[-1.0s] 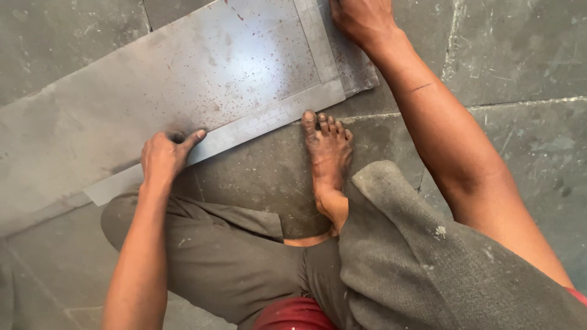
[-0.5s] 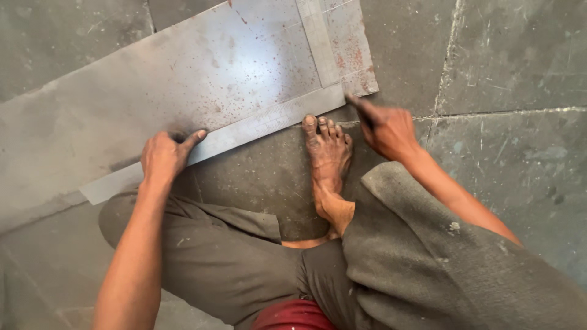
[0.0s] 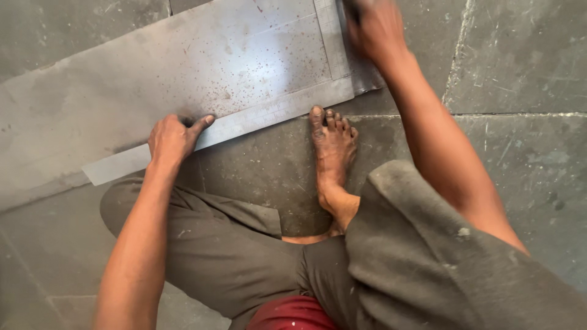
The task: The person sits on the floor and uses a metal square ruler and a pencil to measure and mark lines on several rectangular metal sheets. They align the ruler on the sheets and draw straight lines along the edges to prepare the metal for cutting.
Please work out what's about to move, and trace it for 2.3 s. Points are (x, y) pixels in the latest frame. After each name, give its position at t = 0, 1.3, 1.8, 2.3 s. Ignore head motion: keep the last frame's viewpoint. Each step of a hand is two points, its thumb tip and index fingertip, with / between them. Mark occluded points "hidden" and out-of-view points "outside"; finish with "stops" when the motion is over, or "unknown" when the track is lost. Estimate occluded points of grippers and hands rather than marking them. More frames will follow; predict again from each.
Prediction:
L-shaped metal square ruler: (252, 119) (226, 128) stops
yellow pencil: (354, 9) (337, 23) (326, 94) hidden
left hand: (212, 120)/(190, 129) (181, 130)/(157, 136) stops
right hand: (359, 39)/(352, 22) (341, 36)/(344, 28) (330, 104)/(322, 83) (321, 50)/(323, 43)

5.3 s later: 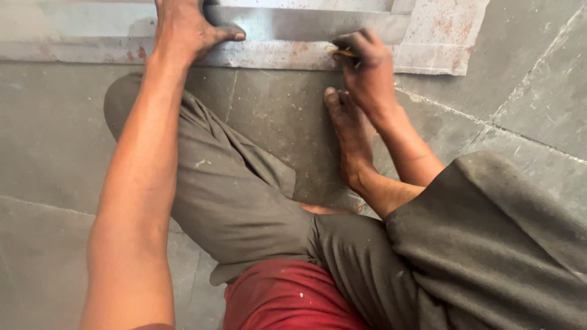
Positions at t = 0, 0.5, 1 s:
right hand: (337, 54)/(340, 46) (334, 57)/(335, 48) (333, 86)/(332, 80)

